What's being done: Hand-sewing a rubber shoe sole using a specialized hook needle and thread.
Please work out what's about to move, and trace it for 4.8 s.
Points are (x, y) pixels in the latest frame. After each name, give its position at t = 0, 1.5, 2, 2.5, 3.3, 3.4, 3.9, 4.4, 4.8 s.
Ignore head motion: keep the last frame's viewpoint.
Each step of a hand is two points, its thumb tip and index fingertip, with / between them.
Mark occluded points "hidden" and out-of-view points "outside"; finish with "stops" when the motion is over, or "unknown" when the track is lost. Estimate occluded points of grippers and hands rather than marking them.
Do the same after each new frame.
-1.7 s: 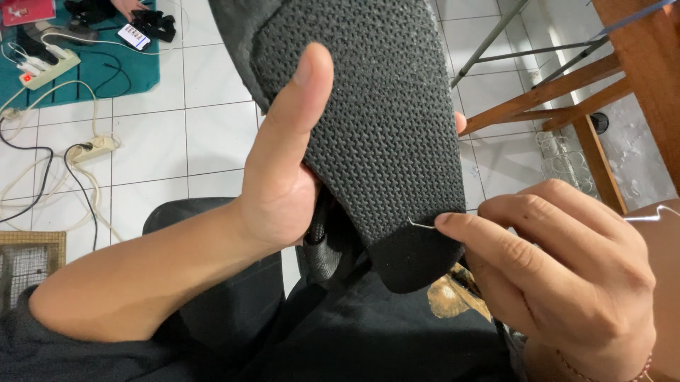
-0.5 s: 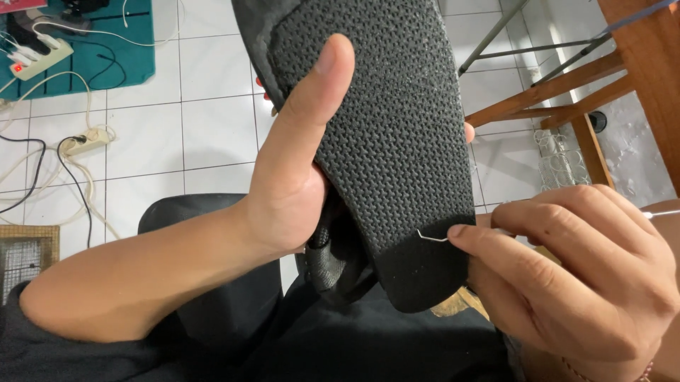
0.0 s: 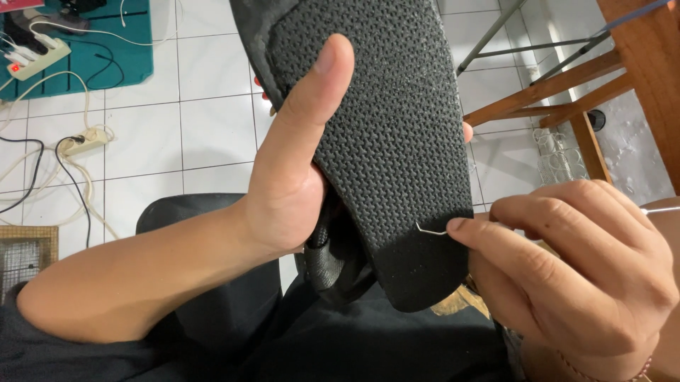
black rubber-soled sandal: (382, 133) (383, 132) (383, 132) (383, 132) (383, 132) (382, 132) (380, 135) (386, 137) (362, 112)
double-ended metal hook tool: (521, 230) (519, 228) (518, 229) (517, 227) (515, 227) (514, 227) (510, 213) (545, 208) (508, 216)
left hand: (333, 123)/(346, 57) (332, 120)/(348, 56) (332, 116)/(352, 54) (333, 107)/(357, 45) (343, 70)/(431, 80) (343, 68)/(437, 92) (341, 128)/(356, 68) (340, 117)/(363, 51) (305, 122)/(307, 52)
right hand: (484, 209)/(460, 225) (476, 209)/(459, 224) (478, 210)/(456, 222) (479, 208)/(458, 222) (476, 210)/(448, 216) (474, 207)/(446, 216) (498, 199)/(448, 222) (505, 177)/(498, 188) (477, 187)/(465, 192)

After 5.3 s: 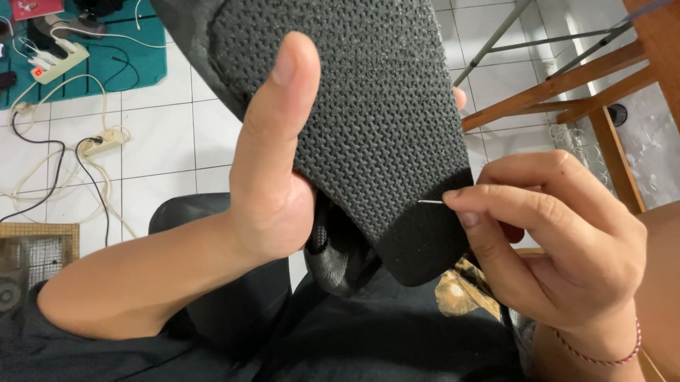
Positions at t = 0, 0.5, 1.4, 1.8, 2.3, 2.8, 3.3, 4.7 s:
double-ended metal hook tool: (506, 214) (505, 212) (495, 204) (506, 211) (505, 215) (501, 203) (507, 217) (504, 208)
left hand: (305, 126)/(303, 57) (305, 119)/(305, 50) (292, 46)/(408, 47) (309, 74)/(394, 55) (305, 108)/(314, 43) (302, 41)/(414, 46) (313, 48)/(422, 53) (301, 28)/(424, 51)
right hand: (474, 185)/(458, 190) (481, 183)/(455, 187) (454, 193)/(446, 199) (460, 201)/(446, 195) (459, 195)/(447, 194) (477, 181)/(447, 189) (464, 196)/(442, 204) (477, 195)/(451, 203)

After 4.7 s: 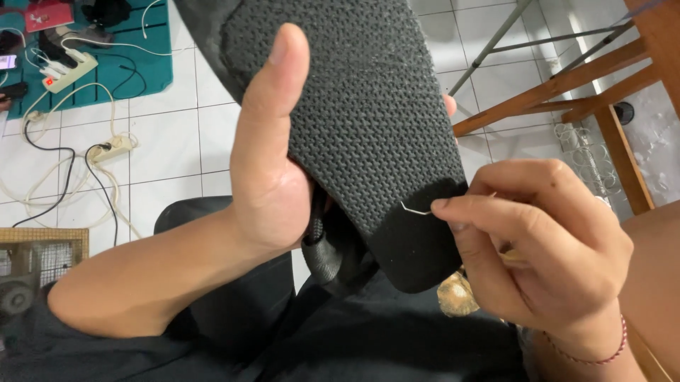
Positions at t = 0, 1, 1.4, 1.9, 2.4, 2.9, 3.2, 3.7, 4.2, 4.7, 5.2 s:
double-ended metal hook tool: (497, 207) (497, 207) (498, 207) (499, 208) (497, 208) (508, 211) (503, 214) (514, 204) (508, 207) stops
left hand: (291, 35)/(411, 55) (296, 45)/(392, 39) (298, 42)/(401, 47) (299, 44)/(398, 42) (297, 45)/(407, 57) (296, 42)/(407, 57) (293, 34)/(402, 50) (300, 40)/(408, 54) (306, 53)/(396, 50) (309, 62)/(384, 45) (309, 66)/(385, 50)
right hand: (471, 195)/(446, 203) (478, 191)/(443, 203) (477, 192)/(443, 204) (477, 190)/(444, 203) (475, 186)/(438, 200) (521, 188)/(437, 200) (533, 195)/(434, 205) (513, 180)/(450, 194) (507, 180)/(440, 198) (499, 181)/(441, 200) (489, 185)/(437, 195)

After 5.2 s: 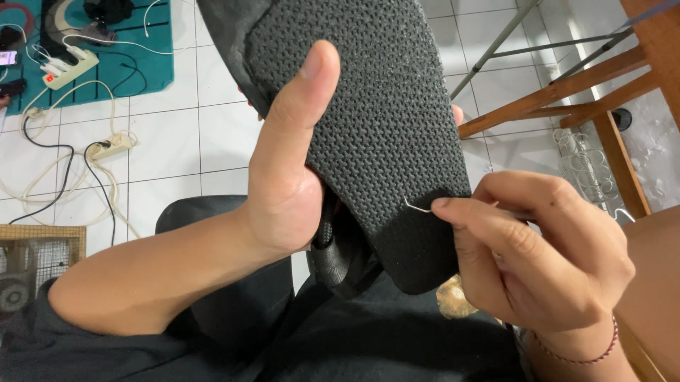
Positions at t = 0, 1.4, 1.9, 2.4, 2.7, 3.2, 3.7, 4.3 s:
double-ended metal hook tool: (511, 213) (492, 219) (489, 217) (489, 217) (488, 219) (489, 221) (489, 234) (498, 226)
left hand: (319, 67)/(394, 53) (328, 123)/(338, 58) (329, 121)/(338, 57) (330, 123)/(339, 59) (331, 119)/(341, 56) (328, 125)/(335, 62) (318, 87)/(368, 52) (309, 73)/(360, 31)
right hand: (493, 188)/(442, 197) (471, 198)/(429, 224) (467, 197)/(425, 222) (472, 197)/(426, 222) (467, 196)/(426, 222) (473, 199)/(423, 215) (494, 212)/(419, 215) (483, 195)/(431, 215)

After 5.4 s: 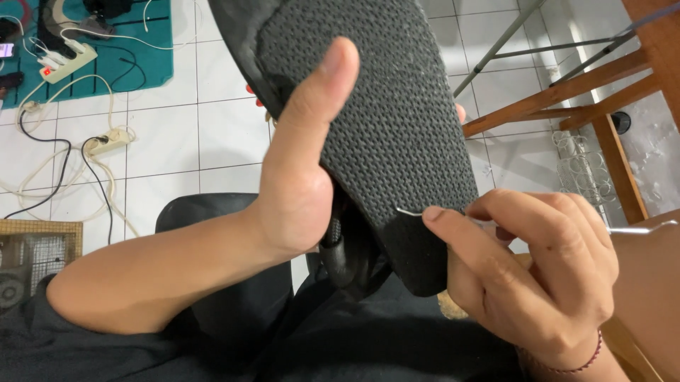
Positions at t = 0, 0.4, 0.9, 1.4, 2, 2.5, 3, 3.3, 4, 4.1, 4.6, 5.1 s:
black rubber-soled sandal: (380, 125) (382, 128) (382, 128) (382, 128) (388, 133) (388, 133) (388, 134) (389, 135) (391, 137) (390, 137) (375, 127) (385, 134)
double-ended metal hook tool: (497, 224) (502, 229) (501, 230) (496, 233) (504, 231) (502, 233) (500, 234) (496, 235) (494, 236) (493, 236) (488, 239) (506, 234)
left hand: (338, 121)/(349, 59) (335, 128)/(346, 64) (336, 124)/(346, 59) (339, 119)/(351, 57) (338, 131)/(349, 65) (336, 132)/(348, 66) (336, 129)/(350, 64) (338, 129)/(353, 67) (342, 133)/(359, 69) (342, 131)/(357, 68) (335, 144)/(339, 79) (335, 129)/(336, 63)
right hand: (507, 199)/(427, 219) (485, 201)/(436, 221) (488, 202)/(433, 220) (483, 210)/(429, 222) (480, 205)/(441, 222) (486, 206)/(438, 224) (489, 206)/(436, 226) (495, 208)/(431, 229) (472, 216)/(430, 228) (468, 214)/(428, 228) (491, 216)/(425, 228) (473, 204)/(451, 217)

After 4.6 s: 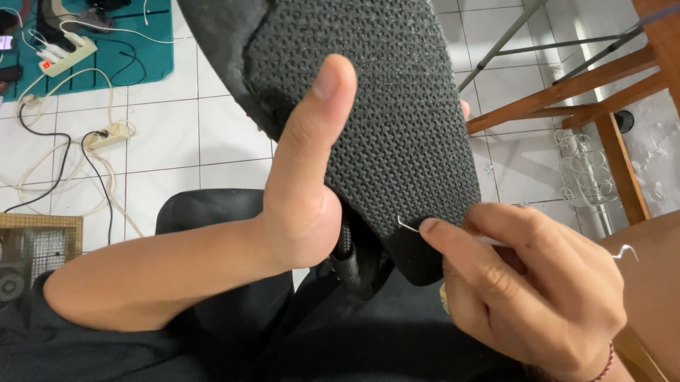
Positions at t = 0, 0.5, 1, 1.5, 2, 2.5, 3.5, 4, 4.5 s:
black rubber-soled sandal: (380, 125) (390, 133) stops
double-ended metal hook tool: (495, 242) (514, 237) (510, 243) (506, 245) (530, 249) (512, 240) (501, 242) stops
left hand: (338, 142)/(344, 76) (339, 127)/(341, 59) (337, 129)/(341, 61) (344, 137)/(352, 69) (338, 131)/(346, 63) (343, 132)/(352, 67) (345, 134)/(358, 68) (344, 139)/(360, 70) (343, 136)/(348, 69)
right hand: (498, 218)/(430, 230) (479, 206)/(457, 219) (483, 205)/(445, 228) (484, 213)/(438, 233) (518, 211)/(464, 235) (506, 207)/(446, 236) (485, 213)/(438, 240) (505, 219)/(433, 237) (522, 214)/(432, 242)

